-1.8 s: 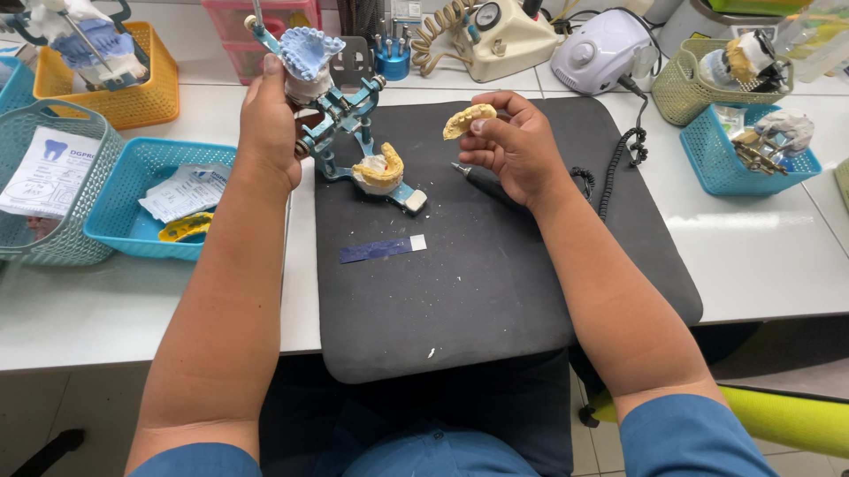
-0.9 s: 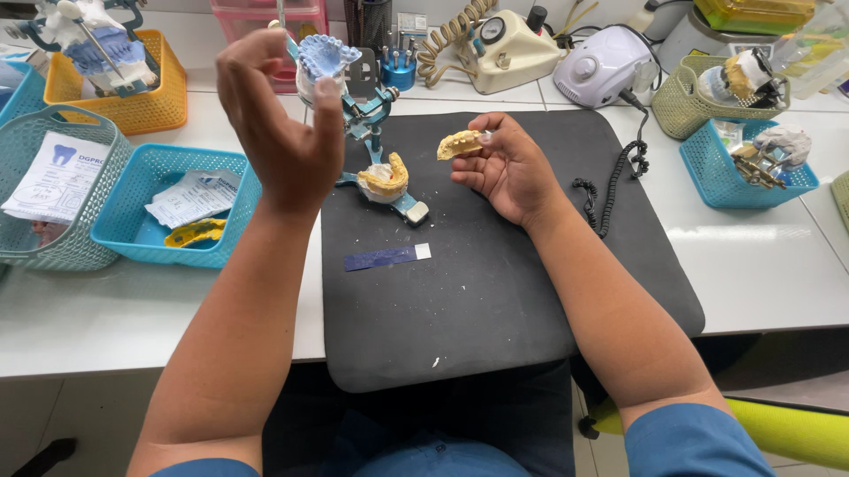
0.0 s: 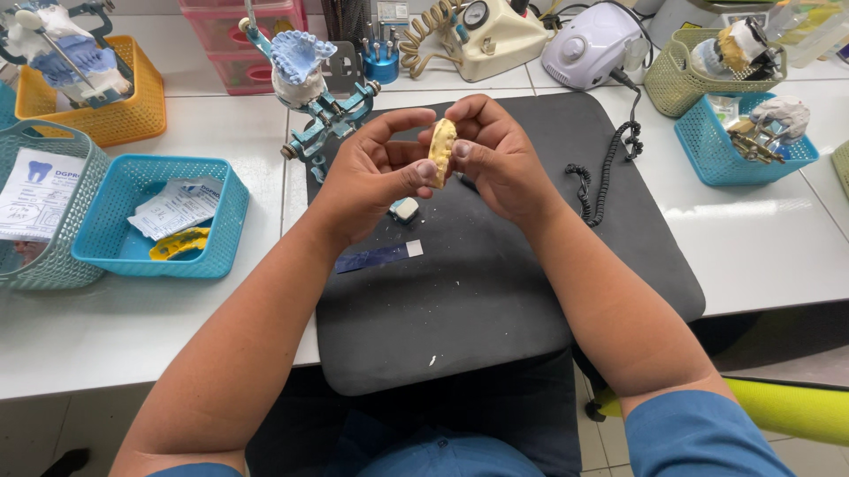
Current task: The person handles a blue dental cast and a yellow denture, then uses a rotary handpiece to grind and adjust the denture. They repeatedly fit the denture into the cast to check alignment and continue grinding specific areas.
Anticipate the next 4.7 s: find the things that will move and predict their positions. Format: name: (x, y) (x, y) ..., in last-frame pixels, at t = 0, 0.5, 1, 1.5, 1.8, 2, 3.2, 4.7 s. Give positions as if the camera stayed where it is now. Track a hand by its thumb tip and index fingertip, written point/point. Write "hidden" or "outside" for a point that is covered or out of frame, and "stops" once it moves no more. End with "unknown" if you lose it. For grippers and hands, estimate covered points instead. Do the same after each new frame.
yellow partial dental arch model: (442, 150) (423, 137) (419, 131) (438, 124) (451, 117) (455, 119) (417, 146) (444, 120)
yellow full-arch dental model with white base: (378, 177) (378, 177) (378, 177) (378, 177) (388, 171) (394, 171) (388, 162) (383, 153)
left hand: (432, 167)/(432, 120) (432, 160)/(421, 109) (418, 141)/(415, 119) (411, 128)/(386, 104) (414, 196)/(361, 140) (416, 197)/(372, 162) (406, 178)/(377, 160) (390, 176)/(371, 135)
right hand: (460, 146)/(453, 118) (449, 151)/(451, 128) (434, 158)/(446, 131) (437, 142)/(440, 125) (451, 127)/(445, 124) (460, 122)/(449, 124) (425, 144)/(407, 152) (448, 120)/(431, 109)

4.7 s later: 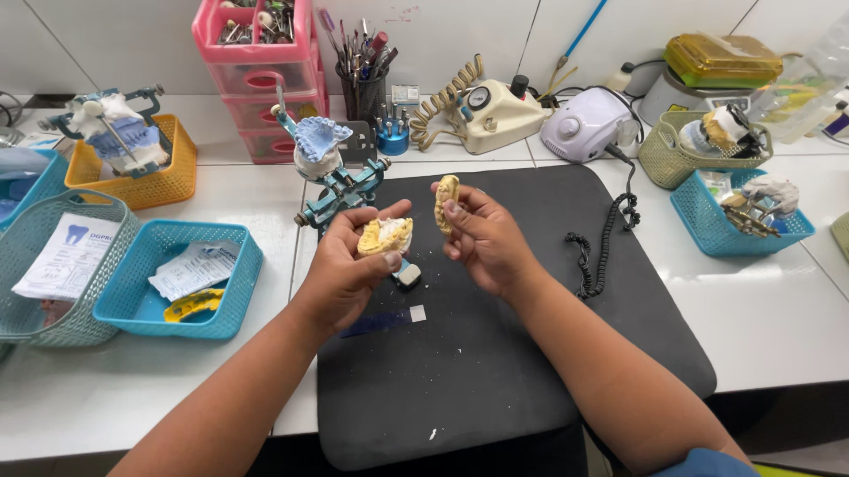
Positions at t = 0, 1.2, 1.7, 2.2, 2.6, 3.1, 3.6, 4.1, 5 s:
yellow partial dental arch model: (446, 201) (426, 195) (410, 216) (401, 225) (399, 225) (400, 224) (402, 226) (403, 226) (408, 234)
yellow full-arch dental model with white base: (385, 238) (383, 239) (380, 225) (374, 225) (372, 224) (376, 226) (378, 228) (379, 228) (366, 230)
left hand: (392, 255)/(376, 215) (356, 222)/(403, 213) (376, 233)/(387, 202) (374, 233)/(384, 201) (374, 236)/(383, 200) (373, 236)/(385, 202) (370, 234)/(387, 206) (371, 243)/(386, 207) (371, 270)/(365, 207)
right hand: (449, 203)/(434, 191) (458, 199)/(444, 186) (422, 242)/(433, 214) (412, 254)/(409, 209) (412, 258)/(410, 213) (412, 257)/(409, 213) (419, 251)/(412, 217) (419, 251)/(412, 215) (427, 261)/(421, 225)

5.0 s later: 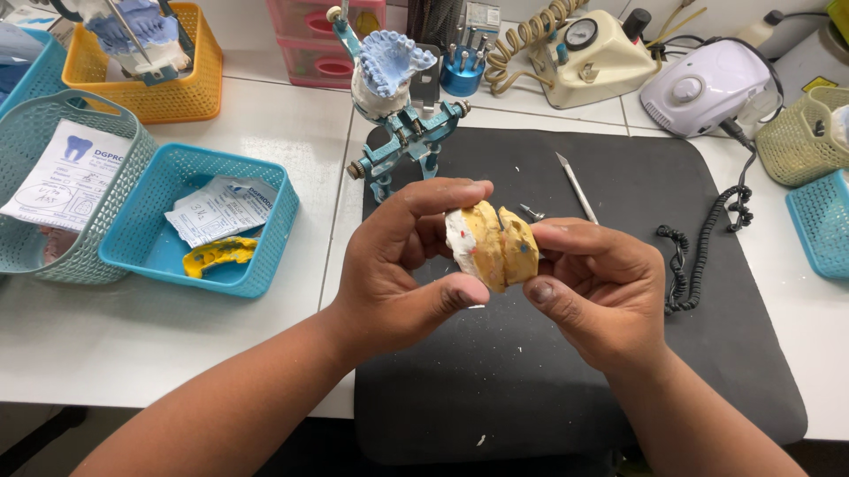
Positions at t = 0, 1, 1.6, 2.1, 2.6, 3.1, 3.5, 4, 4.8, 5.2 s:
yellow partial dental arch model: (517, 246) (511, 250) (594, 192) (562, 242) (491, 243) (484, 292) (480, 294) (481, 303) (505, 257) (507, 260)
yellow full-arch dental model with white base: (475, 245) (458, 245) (482, 312) (496, 338) (494, 327) stops
left hand: (479, 310)/(471, 205) (464, 288)/(450, 202) (492, 358)/(481, 308) (502, 396)/(501, 317) (487, 258)/(490, 223) (489, 323)/(487, 277) (485, 324)/(484, 282) (496, 329)/(477, 284) (488, 270)/(491, 248) (493, 271)/(493, 253)
right hand: (540, 289)/(540, 239) (535, 279)/(524, 231) (635, 215)/(592, 157) (611, 251)/(562, 208) (532, 249)/(513, 229) (540, 307)/(524, 283) (536, 310)/(522, 284) (544, 297)/(517, 284) (503, 281)/(502, 243) (506, 278)/(506, 249)

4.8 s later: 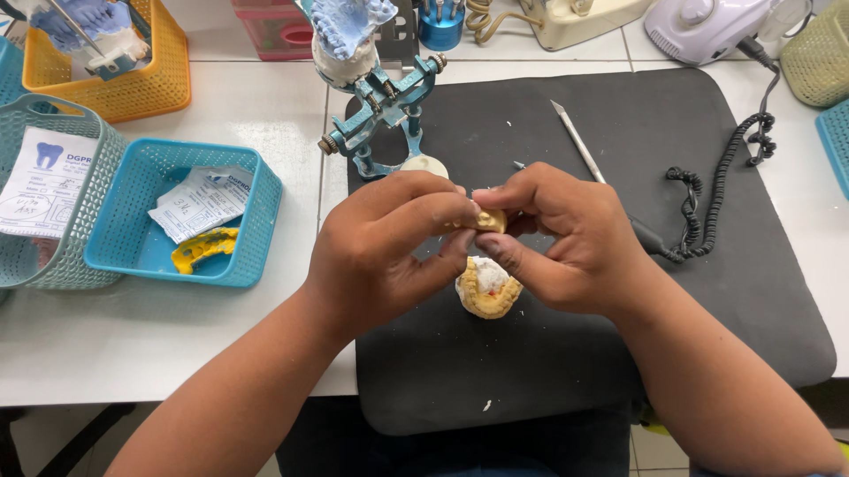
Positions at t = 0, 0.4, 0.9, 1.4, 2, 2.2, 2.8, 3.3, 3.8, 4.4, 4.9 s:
yellow partial dental arch model: (486, 220) (490, 222) (500, 224) (497, 229) (483, 195) (463, 196) (456, 201) (458, 197) (445, 187) (411, 239) (417, 240)
small tooth crown: hidden hidden hidden hidden hidden hidden hidden hidden (486, 195) (508, 213) (469, 203)
left hand: (468, 236)/(466, 213) (476, 236)/(473, 217) (487, 238)/(481, 218) (486, 243)/(479, 230) (484, 231)/(484, 182) (466, 220)/(474, 170) (466, 217)/(468, 179) (467, 212)/(470, 180) (448, 193)/(454, 157) (405, 247)/(413, 224) (468, 219)/(466, 194)
right hand: (487, 246)/(483, 206) (491, 242)/(491, 211) (496, 242)/(497, 219) (500, 246)/(495, 227) (512, 202)/(501, 185) (497, 213)/(487, 194) (475, 217)/(477, 197) (482, 213)/(479, 201) (497, 205)/(486, 190) (521, 209)/(495, 209) (483, 206)/(472, 197)

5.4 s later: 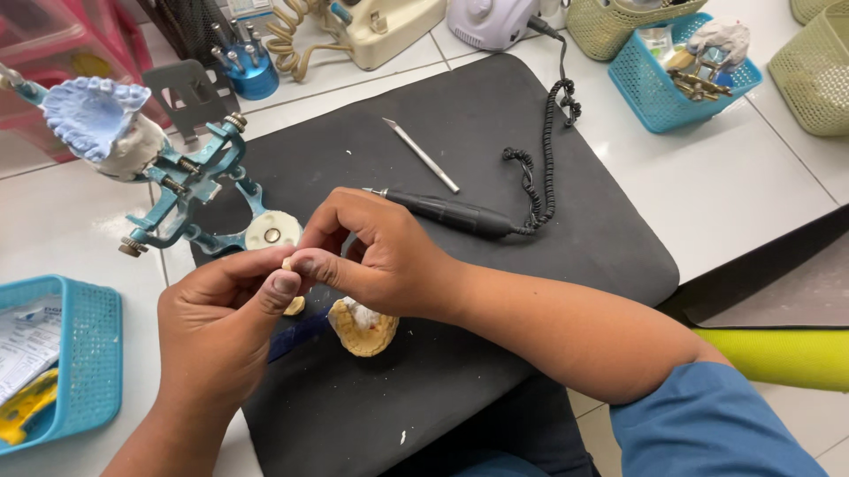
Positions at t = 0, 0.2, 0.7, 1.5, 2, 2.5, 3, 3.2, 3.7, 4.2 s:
small tooth crown: (288, 262) (290, 263) (292, 286) (300, 303) stops
black rotary handpiece with coiled cord: (451, 215) (451, 215) (402, 157) (358, 265) (358, 270) stops
left hand: (293, 277)/(296, 252) (296, 278)/(297, 257) (299, 301)/(283, 278) (310, 316)/(290, 294) stops
right hand: (309, 264)/(319, 252) (303, 260)/(310, 244) (414, 186)/(420, 172) (315, 326)/(380, 256) (314, 331)/(386, 263) (317, 332)/(390, 266) (319, 330)/(393, 265) stops

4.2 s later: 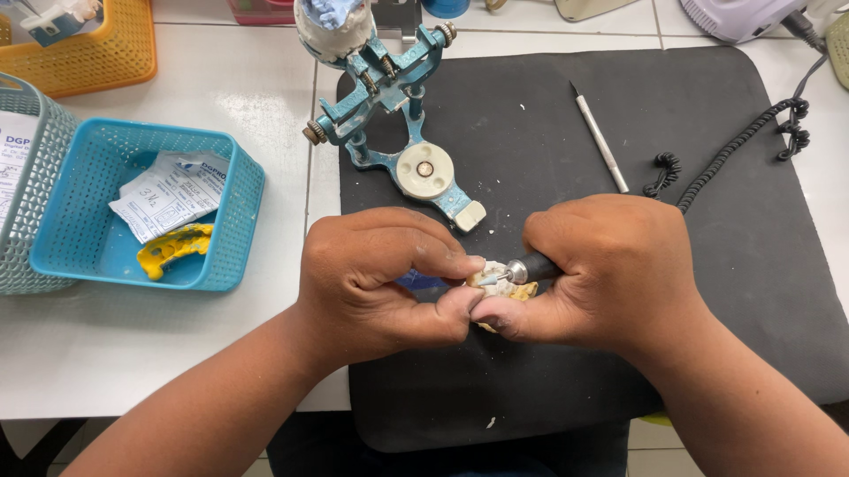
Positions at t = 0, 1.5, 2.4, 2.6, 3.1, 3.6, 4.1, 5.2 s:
small tooth crown: (475, 278) (476, 279) (476, 247) (478, 254) (484, 277) (475, 286) stops
black rotary handpiece with coiled cord: (540, 266) (539, 264) (564, 285) (564, 288) (579, 272) (544, 269) (539, 267) (536, 265)
left hand: (479, 295)/(467, 268) (480, 297)/(467, 270) (472, 259)/(484, 245) (472, 266)/(484, 254) (480, 301)/(478, 277) (474, 310)/(464, 288) (474, 301)/(464, 287) (467, 299)/(460, 289)
right hand: (470, 309)/(569, 271) (470, 312)/(565, 270) (483, 268)/(493, 233) (491, 275)/(492, 242) (504, 308)/(561, 261) (468, 312)/(556, 268) stops

